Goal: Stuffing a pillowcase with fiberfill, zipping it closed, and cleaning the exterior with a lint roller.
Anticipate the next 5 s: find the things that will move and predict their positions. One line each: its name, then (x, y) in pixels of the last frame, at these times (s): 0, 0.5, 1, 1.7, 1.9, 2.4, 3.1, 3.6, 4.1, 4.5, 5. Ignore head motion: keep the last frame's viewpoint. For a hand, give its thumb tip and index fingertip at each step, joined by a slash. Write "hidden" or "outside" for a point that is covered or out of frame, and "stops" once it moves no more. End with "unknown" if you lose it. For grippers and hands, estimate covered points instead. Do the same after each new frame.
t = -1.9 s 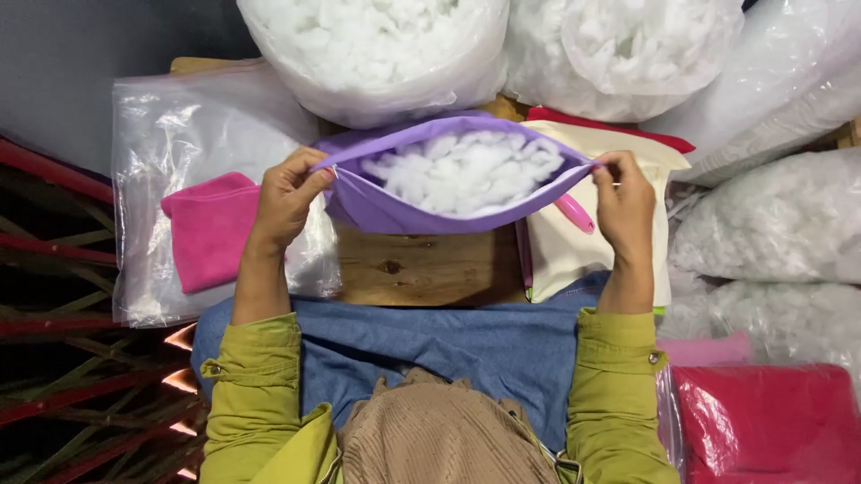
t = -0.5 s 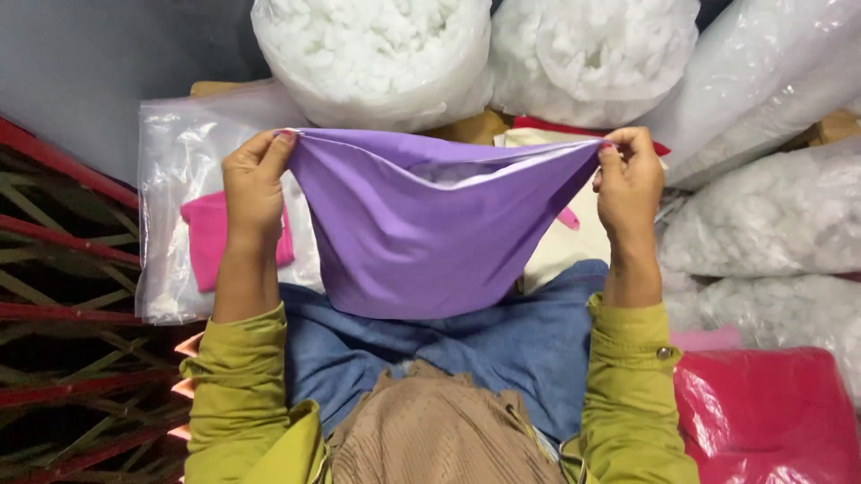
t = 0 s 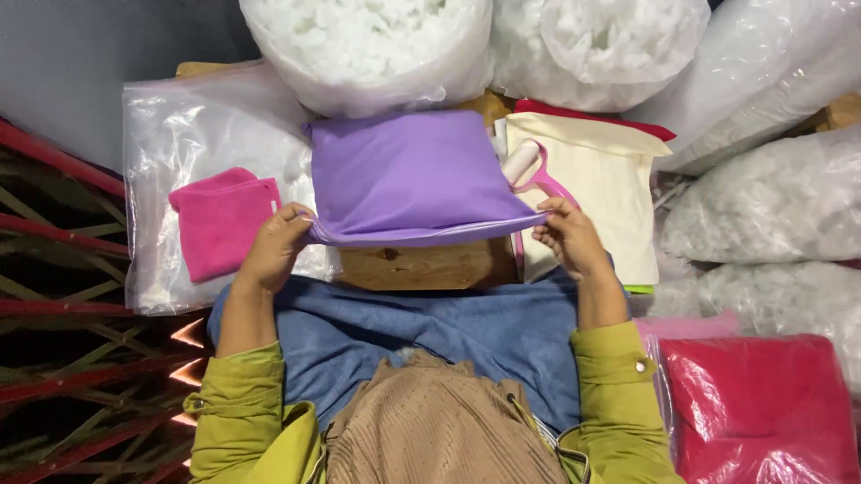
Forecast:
purple stuffed pillowcase: (410, 177) (400, 206) (398, 196) (403, 209) (401, 205) (400, 203) (443, 157) (470, 184) (477, 144) (478, 188) (436, 159)
left hand: (311, 218)/(312, 219) (427, 274)/(416, 242) (420, 238)/(407, 223) (396, 201)/(379, 175) (394, 194)/(374, 178) (438, 274)/(430, 229) (271, 135)/(261, 107) (237, 117)/(236, 133) (317, 112)/(336, 88) (287, 158)/(293, 128) (273, 136)/(285, 124)
right hand: (547, 215)/(542, 203) (495, 247)/(482, 238) (443, 235)/(445, 217) (416, 186)/(419, 163) (436, 186)/(437, 162) (503, 231)/(488, 204) (616, 146)/(596, 118) (688, 122)/(679, 78) (651, 121)/(621, 84) (686, 117)/(676, 101) (587, 155)/(565, 128)

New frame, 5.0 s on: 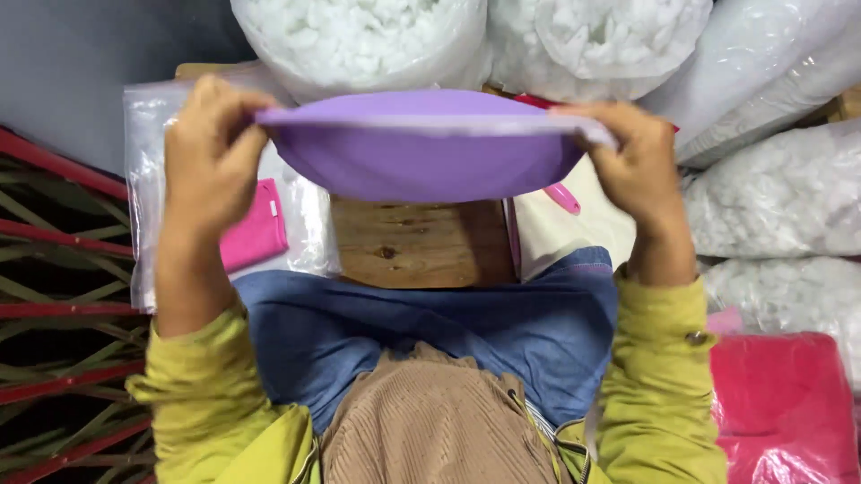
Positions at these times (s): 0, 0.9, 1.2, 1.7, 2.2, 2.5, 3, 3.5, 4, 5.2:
purple stuffed pillowcase: (428, 145) (407, 197) (409, 203) (413, 204) (406, 206) (404, 200) (407, 199) (429, 171) (443, 156) (442, 154)
left hand: (264, 125)/(276, 113) (410, 264)/(409, 255) (410, 243)/(398, 215) (405, 220)/(390, 197) (400, 192)/(373, 165) (392, 192)/(365, 170) (463, 284)/(454, 233) (353, 214)/(351, 189) (345, 157)/(346, 140) (400, 173)/(398, 162)
right hand: (583, 138)/(559, 110) (491, 257)/(482, 249) (421, 230)/(428, 201) (423, 206)/(433, 181) (415, 164)/(426, 135) (425, 174)/(433, 142) (466, 279)/(453, 228) (562, 172)/(561, 150) (570, 122)/(577, 106) (410, 177)/(408, 165)

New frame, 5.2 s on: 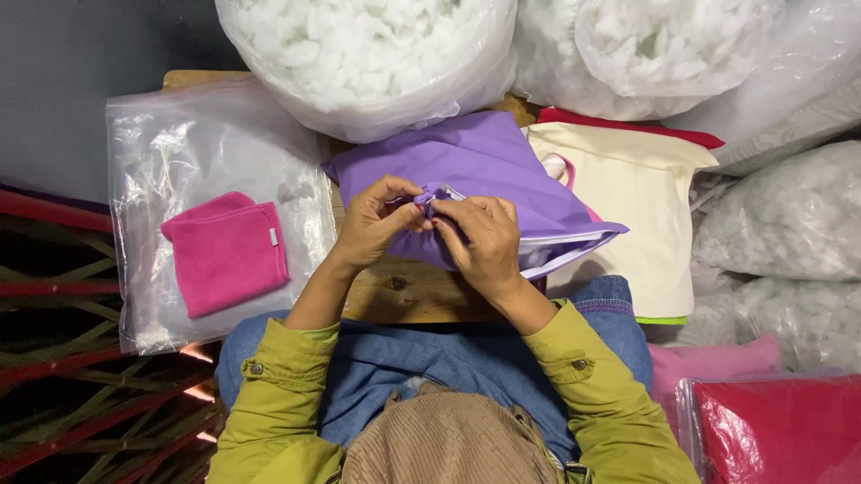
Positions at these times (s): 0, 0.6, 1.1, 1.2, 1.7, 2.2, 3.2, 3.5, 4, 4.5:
purple stuffed pillowcase: (471, 188) (479, 190) (482, 180) (460, 174) (435, 243) (427, 227) (408, 208) (405, 202) (419, 215) (434, 208)
left hand: (421, 205)/(419, 191) (431, 212)/(433, 209) (378, 175)/(380, 180) (330, 163)/(332, 167) (373, 199)/(375, 189) (412, 215)/(391, 186) (405, 202)/(392, 176) (416, 222)/(397, 196) (423, 220)/(397, 190) (414, 201)/(392, 171)
right hand: (435, 217)/(433, 204) (442, 213)/(446, 211) (499, 190)/(501, 194) (536, 181)/(540, 184) (509, 225)/(527, 196) (423, 196)/(428, 166) (432, 221)/(434, 186) (444, 243)/(447, 211) (441, 218)/(439, 188) (429, 182)/(436, 151)

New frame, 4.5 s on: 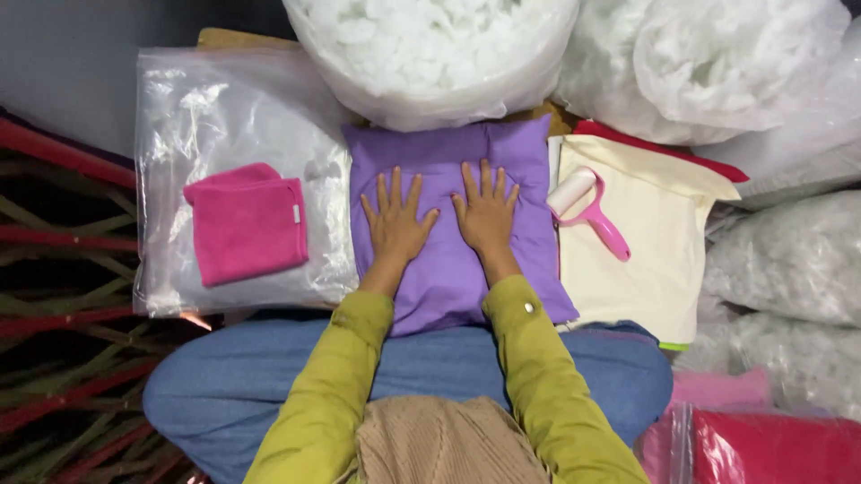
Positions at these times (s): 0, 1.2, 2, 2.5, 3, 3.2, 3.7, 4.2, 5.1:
purple stuffed pillowcase: (455, 222) (449, 234) (452, 219) (455, 225) (529, 186) (510, 224) (452, 225) (449, 231) (446, 216)
left hand: (435, 212)/(418, 180) (447, 240)/(424, 207) (421, 193)/(372, 168) (405, 189)/(401, 184) (447, 209)/(448, 190) (417, 231)/(409, 239) (439, 251)/(429, 221) (424, 218)/(405, 188) (441, 227)/(432, 195)
right hand: (454, 196)/(464, 166) (470, 228)/(477, 201) (467, 199)/(495, 167) (475, 189)/(484, 182) (571, 234)/(580, 222) (588, 254)/(614, 245) (449, 260)/(456, 229) (483, 212)/(501, 180) (453, 223)/(464, 190)

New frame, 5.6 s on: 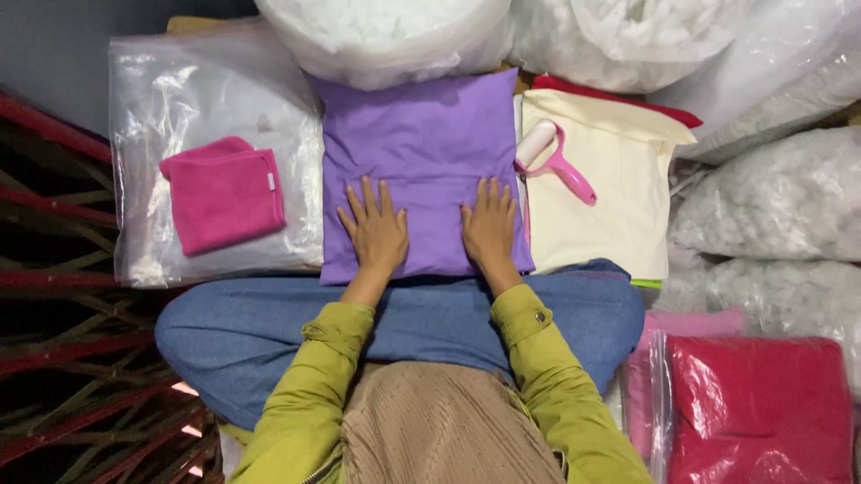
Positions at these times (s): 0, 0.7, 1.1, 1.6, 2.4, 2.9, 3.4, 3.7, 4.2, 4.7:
pink lint roller: (553, 159) (553, 159) (553, 159) (553, 159) (488, 211) (535, 215) (510, 153) (521, 127) (473, 110) (490, 145)
left hand: (404, 213)/(382, 183) (381, 172)/(354, 143) (410, 142)/(392, 104) (417, 188)/(405, 155) (391, 207)/(374, 180) (401, 210)/(387, 181) (415, 219)/(400, 182) (358, 155)/(328, 134) (423, 154)/(416, 121) (394, 160)/(377, 135)
right hand: (462, 208)/(482, 179) (457, 176)/(473, 149) (460, 126)/(482, 95) (422, 193)/(428, 158) (504, 221)/(499, 201) (550, 224)/(548, 208) (533, 170)/(527, 149) (542, 144)/(537, 126) (494, 132)/(490, 113) (514, 158)/(509, 142)

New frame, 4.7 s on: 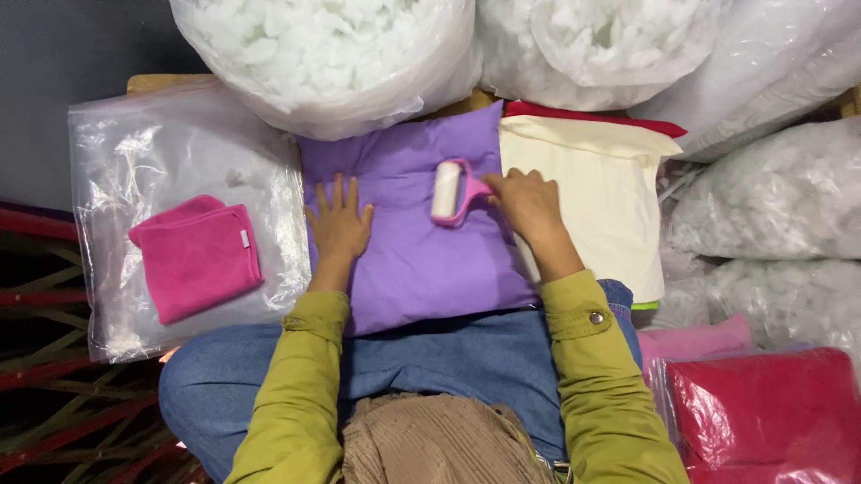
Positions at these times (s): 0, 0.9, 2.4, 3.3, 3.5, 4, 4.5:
pink lint roller: (467, 190) (537, 252) (490, 156) (453, 195) (504, 192) (458, 278) (521, 243)
left hand: (372, 207)/(354, 182) (378, 263)/(351, 234) (353, 190)/(326, 165) (384, 214)/(362, 189) (359, 219)/(329, 195) (404, 261)/(383, 231) (359, 257)/(330, 232)
right hand: (492, 200)/(486, 183) (562, 264)/(555, 248) (520, 168)/(516, 149) (479, 203)/(473, 187) (535, 207)/(529, 188) (487, 278)/(477, 266) (545, 250)/(539, 236)

